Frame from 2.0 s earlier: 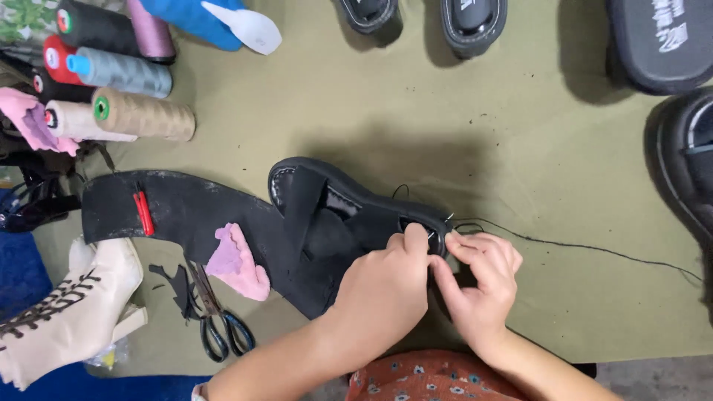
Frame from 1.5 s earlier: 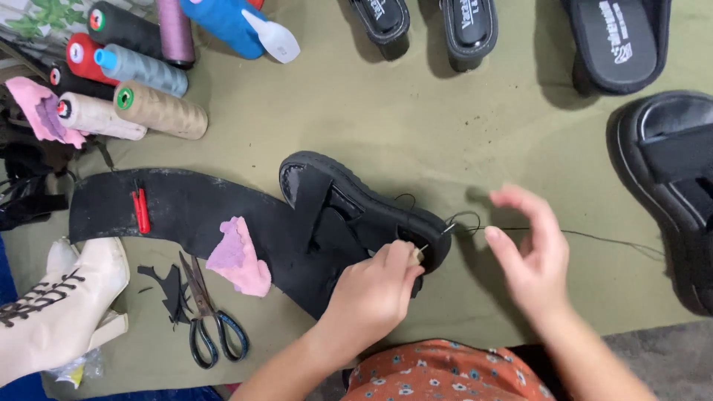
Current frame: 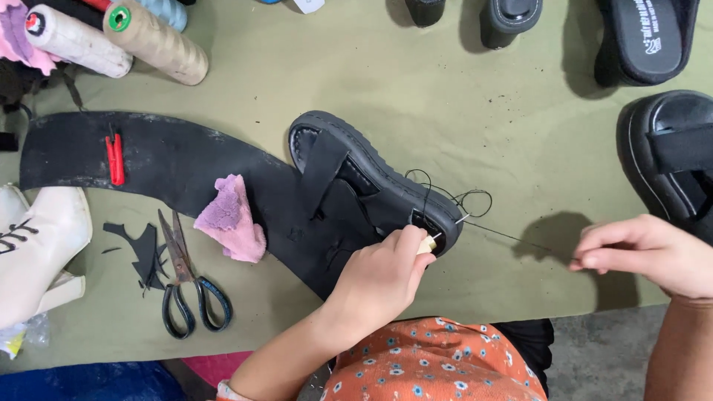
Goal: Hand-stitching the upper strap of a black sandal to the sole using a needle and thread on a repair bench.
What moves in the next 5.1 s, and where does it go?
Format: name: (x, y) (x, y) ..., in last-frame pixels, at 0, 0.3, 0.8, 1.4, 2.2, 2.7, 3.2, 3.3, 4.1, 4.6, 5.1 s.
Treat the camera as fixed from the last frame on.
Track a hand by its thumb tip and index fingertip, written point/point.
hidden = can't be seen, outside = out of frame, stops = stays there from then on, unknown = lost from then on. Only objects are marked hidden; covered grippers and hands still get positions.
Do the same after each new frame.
black cross-strap sandal: (368, 187) (374, 189) (373, 187) (372, 187) (375, 186) (404, 180) (377, 154) (369, 153) (369, 151) (368, 155) (377, 140)
wooden-handled stitching awl: (428, 243) (432, 244) (430, 246) (430, 244) (430, 243) (450, 219) (443, 204) (436, 204) (428, 214) (427, 216) (426, 203)
black sewing thread: (507, 235) (513, 207) (487, 210) (484, 215) (483, 209) (510, 194) (558, 226) (551, 224) (552, 227) stops
left hand: (424, 257)/(416, 247) (429, 258)/(419, 251) (429, 260)/(418, 250) (430, 258)/(419, 248) (434, 257)/(422, 236) (460, 236)/(435, 206) (455, 213)/(436, 200) (447, 213)/(430, 199) (426, 223)/(435, 194) (426, 227)/(432, 187) (434, 210)/(428, 181)
right hand: (584, 262)/(575, 270) (567, 205)/(553, 206) (487, 201)/(475, 197) (479, 223)/(464, 216) (475, 230)/(469, 226) (506, 218)/(492, 191) (456, 194)/(483, 166) (448, 197)/(470, 172) (449, 186)/(470, 172) (451, 182)/(473, 142) (447, 180)/(501, 154)

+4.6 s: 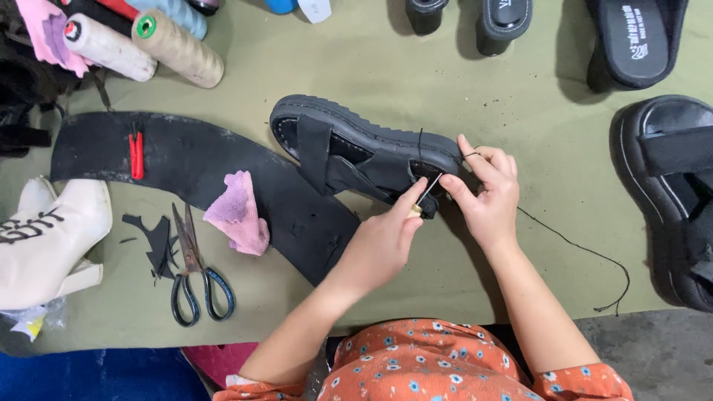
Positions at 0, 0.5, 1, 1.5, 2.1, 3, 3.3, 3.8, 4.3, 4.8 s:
black cross-strap sandal: (363, 150) (371, 136) (375, 132) (387, 124) (384, 121) stops
wooden-handled stitching awl: (416, 208) (415, 197) (413, 196) (398, 195) (404, 161) hidden hidden hidden hidden hidden
black sewing thread: (540, 225) (540, 222) (539, 218) (535, 216) (463, 194) (463, 192) (464, 193) (462, 192) stops
left hand: (413, 218)/(422, 181) (422, 203)/(419, 175) (414, 205)/(425, 160) (398, 200)/(408, 157) (401, 166)/(418, 127) (412, 151)/(430, 117) stops
right hand: (441, 177)/(463, 140) (437, 176)/(490, 152) (446, 165)/(468, 144) (448, 162)/(470, 131) (455, 145)/(455, 144) (459, 142)/(465, 126) (473, 131)/(467, 126) (452, 129)/(456, 136) (474, 126)/(477, 128) (444, 140)/(447, 132)

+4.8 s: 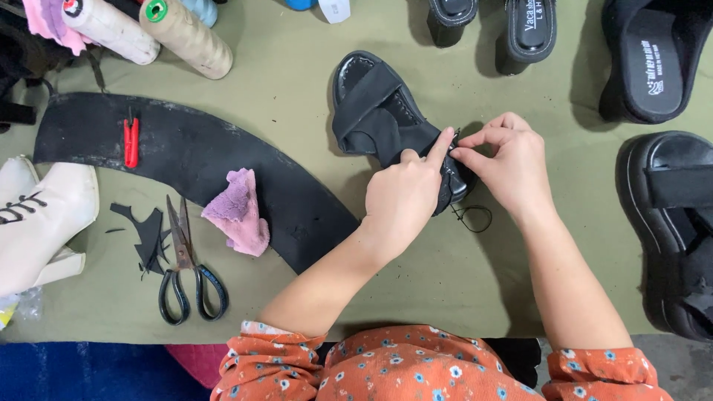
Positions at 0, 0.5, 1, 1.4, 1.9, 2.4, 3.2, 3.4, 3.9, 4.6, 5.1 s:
black cross-strap sandal: (397, 125) (398, 125) (399, 126) (397, 126) (403, 125) (403, 131) (403, 131) (403, 131) (403, 131) (423, 117) (422, 116)
wooden-handled stitching awl: hidden hidden hidden hidden (409, 159) (443, 260) (400, 227) (415, 212) (440, 159) (457, 155) (458, 161)
black sewing thread: (468, 208) (468, 208) (470, 209) (467, 207) (491, 201) (524, 275) (508, 193) (493, 181) (517, 157) (549, 239) (560, 260)
left hand: (426, 167)/(446, 134) (426, 166)/(447, 134) (428, 169)/(447, 135) (425, 168)/(446, 136) (421, 173)/(449, 137) (445, 263)/(493, 250) (416, 230)/(418, 197) (435, 215)/(435, 217) (462, 161)/(460, 173) (477, 154)/(473, 165) (475, 163)/(468, 169)
right hand: (459, 155)/(463, 147) (485, 151)/(485, 150) (486, 157)/(481, 156) (490, 175)/(487, 180) (557, 254)/(533, 278) outside/(515, 398) (531, 200)/(529, 186) (490, 196)/(500, 191) (568, 177)/(560, 199) (679, 323)/(672, 339) unknown

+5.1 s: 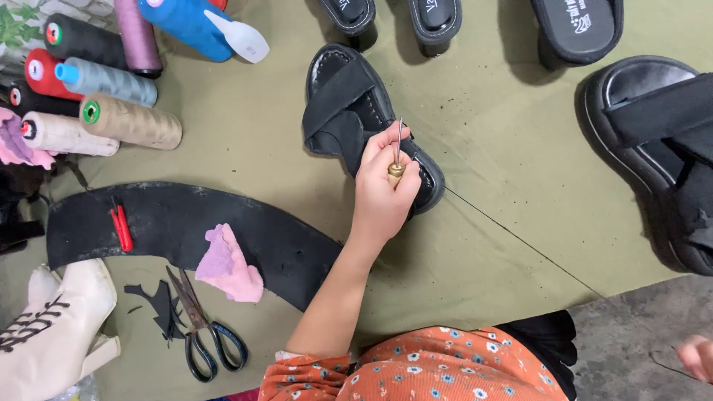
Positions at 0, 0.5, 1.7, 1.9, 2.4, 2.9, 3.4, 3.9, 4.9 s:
black cross-strap sandal: (368, 125) (367, 124) (323, 134) (325, 133) (328, 137) (314, 144) stops
wooden-handled stitching awl: (396, 170) (390, 169) (305, 208) (305, 213) (276, 249) (335, 203) (334, 205) (334, 202) (295, 229)
black sewing thread: (524, 242) (525, 242) (451, 232) (450, 233) (434, 244) (464, 238) (454, 242) (458, 239) (439, 231)
left hand: (412, 167)/(408, 175) (405, 161)/(403, 173) (290, 188)/(296, 198) (291, 190)/(298, 199) (284, 244)/(281, 220) (336, 197)/(344, 189) (332, 200)/(343, 192) (333, 201)/(343, 192) (310, 200)/(316, 180)

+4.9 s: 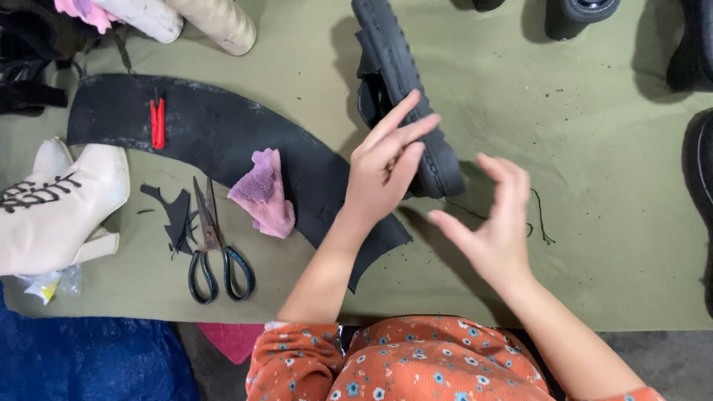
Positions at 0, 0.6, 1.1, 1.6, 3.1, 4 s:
black cross-strap sandal: (405, 95) (418, 94) (426, 92) (434, 95) (435, 85) (434, 91)
wooden-handled stitching awl: (389, 167) (400, 185) (409, 176) (390, 173) (422, 186) hidden
black sewing thread: (537, 214) (526, 198) (539, 193) (539, 189) (548, 191) (550, 190)
left hand: (413, 142)/(435, 120) (427, 183)/(426, 170) (434, 169)/(436, 173) (418, 175)/(421, 168) (432, 168)/(450, 168) (407, 150)/(426, 144)
right hand: (431, 212)/(482, 154) (427, 188)/(467, 147) (438, 187)/(472, 149) (448, 187)/(476, 163) (454, 195)/(478, 190) (452, 193)/(478, 188)

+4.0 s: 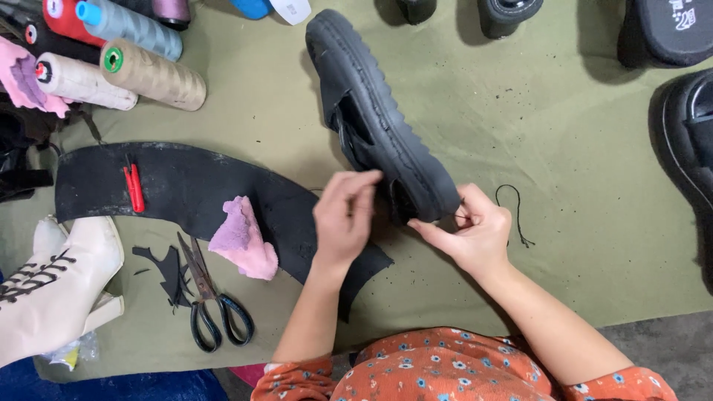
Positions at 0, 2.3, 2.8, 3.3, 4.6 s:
black cross-strap sandal: (379, 120) (417, 141) (417, 141) (417, 141) (361, 190)
wooden-handled stitching awl: hidden (338, 194) (337, 186) (350, 171) (215, 234)
black sewing thread: (513, 203) hidden hidden (588, 219) (588, 219)
left hand: (363, 184)/(379, 176) (358, 199)/(340, 176) (351, 188)/(344, 178) (357, 179)/(352, 177) (227, 232)/(233, 236)

